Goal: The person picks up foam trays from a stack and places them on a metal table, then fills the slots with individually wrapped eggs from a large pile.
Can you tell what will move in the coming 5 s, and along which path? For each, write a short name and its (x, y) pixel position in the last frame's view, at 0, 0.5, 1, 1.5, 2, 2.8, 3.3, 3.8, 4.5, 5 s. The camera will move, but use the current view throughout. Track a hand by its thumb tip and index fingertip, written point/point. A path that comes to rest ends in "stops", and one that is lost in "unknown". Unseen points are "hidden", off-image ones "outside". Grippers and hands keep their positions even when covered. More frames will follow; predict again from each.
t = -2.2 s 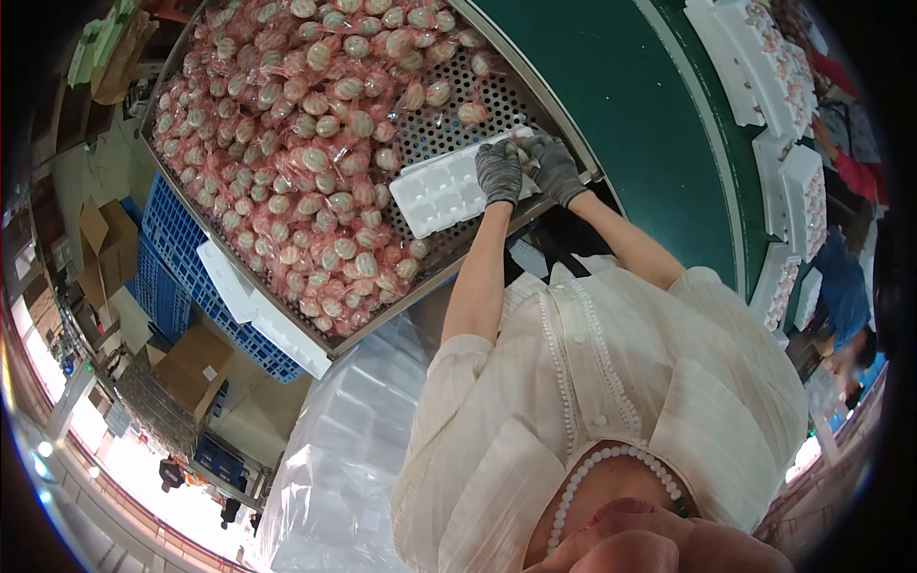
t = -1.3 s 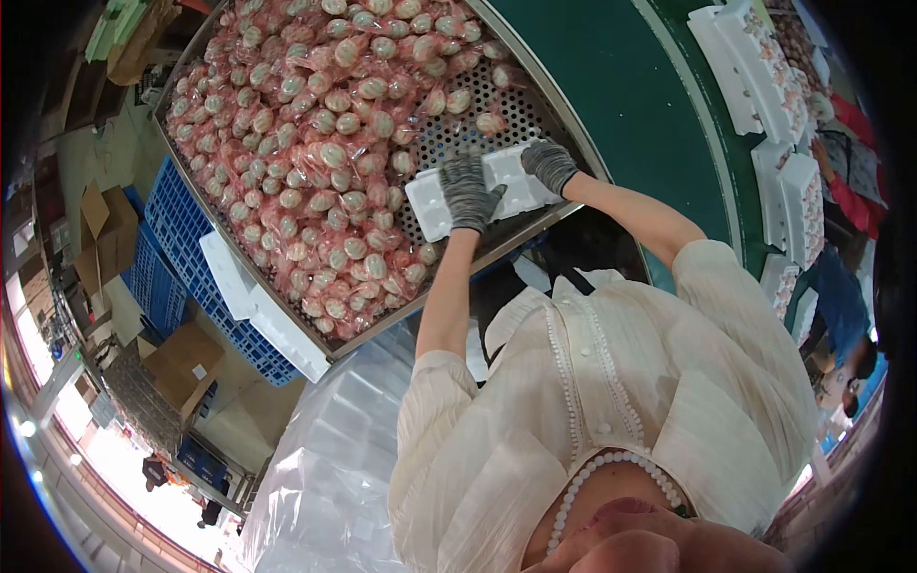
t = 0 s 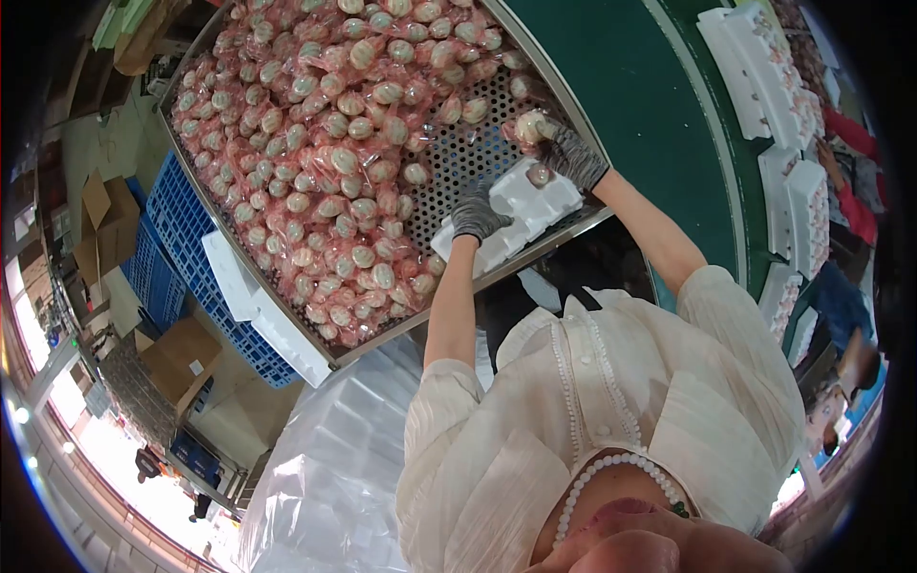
wrapped egg: (530, 129) (518, 189) (519, 197) (513, 198) (517, 191) stops
wrapped egg: (474, 109) (474, 109) (474, 109) (474, 109) (474, 109) (483, 194) (487, 214) (594, 276) (610, 259) hidden
wrapped egg: (450, 110) (450, 110) (450, 110) (450, 110) (450, 110) (450, 110) (450, 110) (450, 110) (450, 110) (466, 125)
left hand: (511, 225)/(488, 185) (515, 186)/(511, 181) (510, 202)/(507, 188) (512, 221)/(507, 194) (517, 226)/(510, 200) (463, 207)/(467, 200) (465, 230)/(463, 228) (521, 239)/(518, 244) (505, 244)/(507, 242) (506, 239)/(504, 236)
right hand: (542, 125)/(528, 121) (532, 199)/(519, 183) (525, 183)/(518, 183) (517, 194)/(519, 191) (511, 183)/(515, 174) (486, 221)/(487, 195) (488, 235)/(486, 206) (594, 280)/(588, 279) (612, 260)/(610, 249) (482, 137)/(467, 120)

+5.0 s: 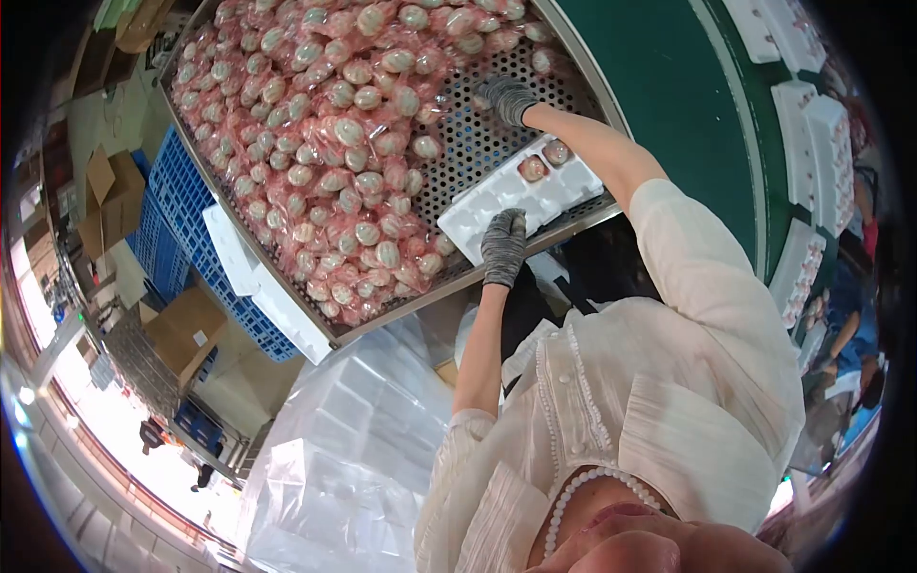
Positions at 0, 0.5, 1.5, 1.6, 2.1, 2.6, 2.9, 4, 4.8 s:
wrapped egg: (481, 97) (508, 169) (495, 213) (495, 214) (502, 217) (606, 270) (608, 285) hidden hidden
wrapped egg: (542, 62) (542, 62) (542, 62) (542, 62) (542, 62) (542, 62) (542, 62) (538, 56) (516, 142)
left hand: (520, 220)/(518, 217) (483, 186)/(485, 174) (473, 212)/(483, 199) (469, 215)/(484, 199) (495, 219)/(502, 201) (544, 233)/(545, 231) (529, 223)/(528, 223) (527, 219)/(524, 219) (503, 193)/(495, 170)
right hand: (499, 110)/(483, 92) (505, 193)/(501, 158) (495, 253)/(498, 212) (496, 254)/(499, 212) (513, 265)/(520, 223) (612, 272)/(614, 264) (616, 277)/(610, 286) (545, 74)/(541, 51) (537, 148)/(519, 151)

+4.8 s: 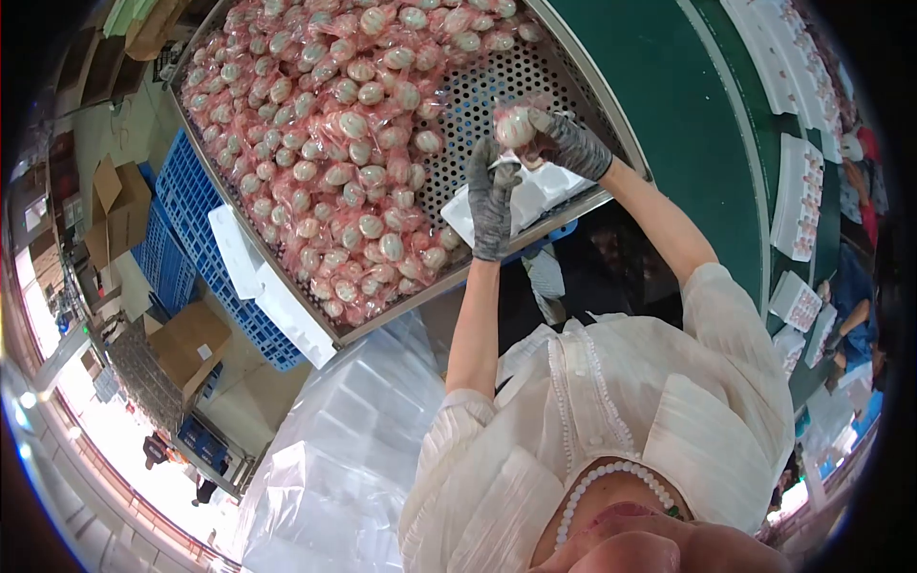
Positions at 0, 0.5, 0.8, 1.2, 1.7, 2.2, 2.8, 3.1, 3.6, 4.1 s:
wrapped egg: (514, 127) (518, 158) (508, 148) (487, 149) (494, 157) (486, 155) (508, 162) (515, 176) (520, 169) (515, 159)
left hand: (503, 163)/(494, 145) (528, 173)/(516, 149) (487, 164)/(510, 149) (459, 166)/(487, 151) (487, 175)/(470, 155) (428, 169)/(442, 169) (462, 171)/(468, 163) (486, 167)/(489, 167) (492, 184)/(488, 172) (491, 173)/(488, 168)
right hand: (533, 123)/(517, 129) (544, 139)/(540, 128) (533, 121)/(528, 132) (519, 155)/(510, 130) (480, 162)/(489, 159) (501, 178)/(492, 153) (526, 167)/(512, 160) (521, 189)/(512, 172) (534, 197)/(531, 147) (513, 186)/(517, 140)

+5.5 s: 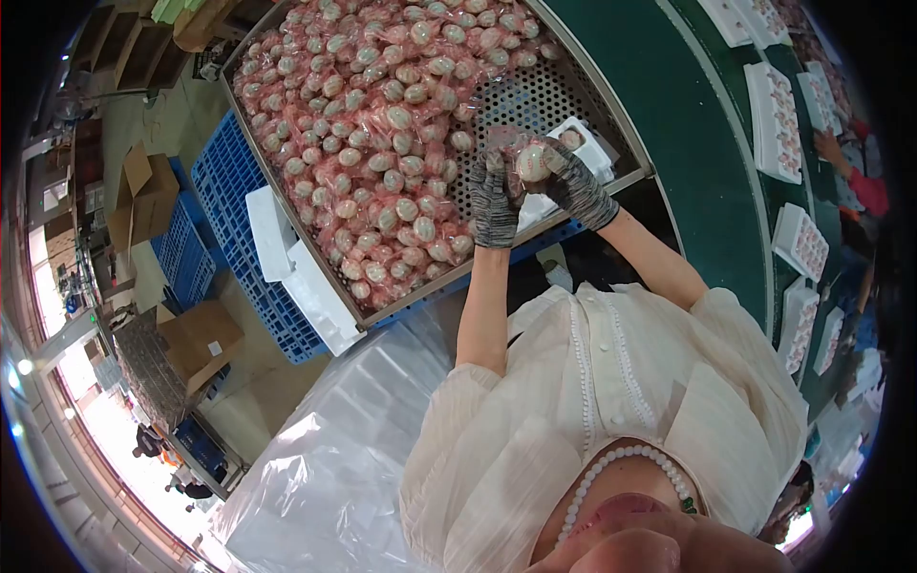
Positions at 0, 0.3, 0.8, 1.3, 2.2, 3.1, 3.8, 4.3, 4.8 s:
wrapped egg: (532, 162) (536, 165) (533, 184) (532, 181) (532, 179) (552, 174) (534, 165) stops
left hand: (516, 176)/(493, 150) (508, 162)/(508, 157) (501, 163)/(506, 167) (501, 171)/(508, 172) (503, 172)/(505, 164) (539, 166)/(547, 168) (530, 173)/(522, 167) (528, 185)/(520, 167) (533, 190)/(521, 170)
right hand: (550, 154)/(533, 147) (542, 164)/(534, 150) (525, 157)/(527, 158) (524, 159)/(519, 162) (543, 164)/(535, 192) (560, 175)/(557, 155) (532, 166)/(530, 158) (528, 164)/(530, 158) (533, 168)/(533, 164)

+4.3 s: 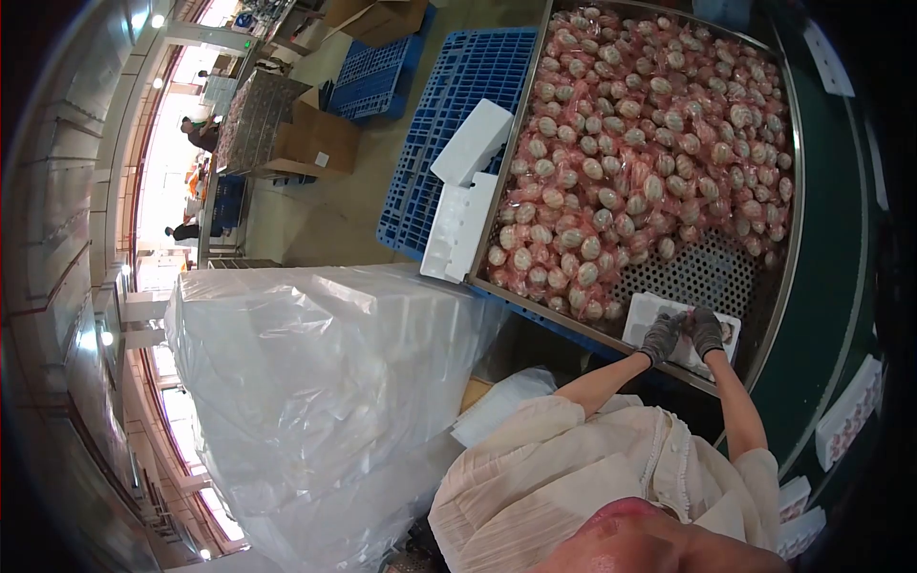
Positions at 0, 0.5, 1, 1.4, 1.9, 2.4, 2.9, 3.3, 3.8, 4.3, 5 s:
white foam egg tray: (681, 334) (681, 334) (681, 334) (681, 334) (692, 322) (684, 330) (678, 334) (679, 329) (684, 332) (704, 335) (699, 341)
wrapped egg: (666, 248) (666, 248) (666, 248) (666, 248) (665, 247) (671, 264) (712, 273) (723, 309) (739, 352) (697, 337) (641, 443)
left hand: (673, 330)/(681, 314) (671, 336)/(680, 315) (675, 336)/(680, 319) (682, 349)/(688, 312) (681, 331)/(677, 304) (643, 322)/(636, 297) (640, 325)/(634, 305) (645, 323)/(635, 312) (648, 326)/(644, 301) (699, 342)/(702, 309) (674, 315)/(674, 285)
right hand: (687, 318)/(692, 315) (684, 321)/(687, 319) (681, 324)/(683, 323) (696, 325)/(696, 322) (665, 253)/(681, 246) (684, 259)/(690, 257) (728, 280)/(729, 280) (737, 325)/(732, 325) (736, 348)/(729, 341) (695, 337)/(694, 321) (645, 449)/(643, 455)

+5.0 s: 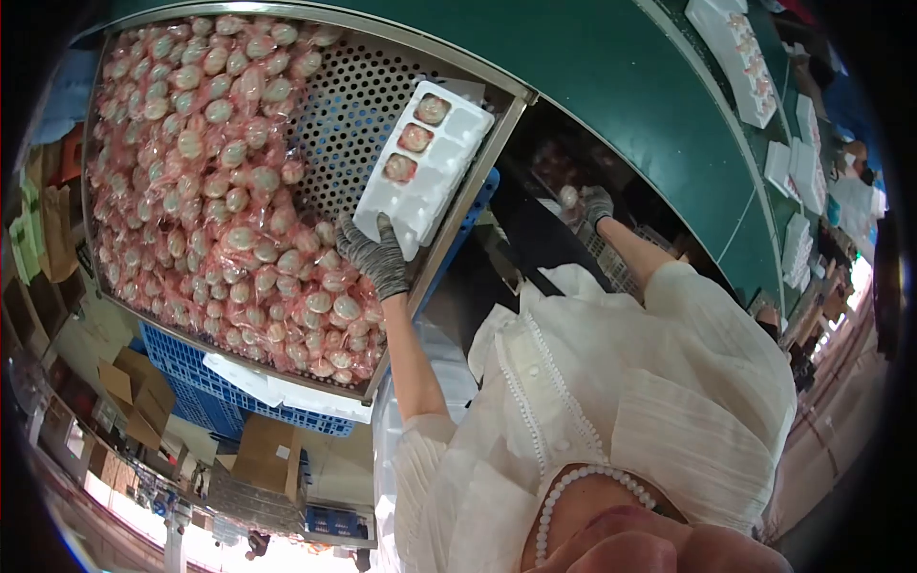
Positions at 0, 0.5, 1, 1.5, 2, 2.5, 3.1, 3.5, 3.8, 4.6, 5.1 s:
white foam egg tray: (423, 169) (429, 159) (417, 173) (395, 177) (427, 169) (384, 172) (359, 193) (360, 190) (379, 173) stops
wrapped egg: (291, 172) (291, 172) (291, 172) (291, 172) (291, 172) (291, 172) (296, 190) (338, 207) (517, 185) hidden hidden
wrapped egg: hidden hidden hidden hidden hidden hidden hidden (321, 171) (321, 171) (321, 171) (298, 189)
left hand: (384, 216)/(344, 216) (381, 208)/(362, 195) (382, 227)/(362, 234) (368, 231)/(362, 230) (382, 223)/(364, 232) (359, 238)/(344, 241) (325, 247)/(312, 250) (346, 225)/(327, 210) (384, 217)/(377, 205) (362, 226)/(356, 218) (335, 229)/(320, 226)
right hand: (576, 199)/(584, 199) (559, 179)/(565, 181) (445, 127)/(442, 93) (404, 119)/(402, 92) (435, 117)/(437, 104) (390, 106)/(386, 79) (296, 173)/(303, 169) (373, 187)/(370, 186) (541, 192)/(536, 186) (388, 169)/(373, 154) (299, 190)/(298, 179)

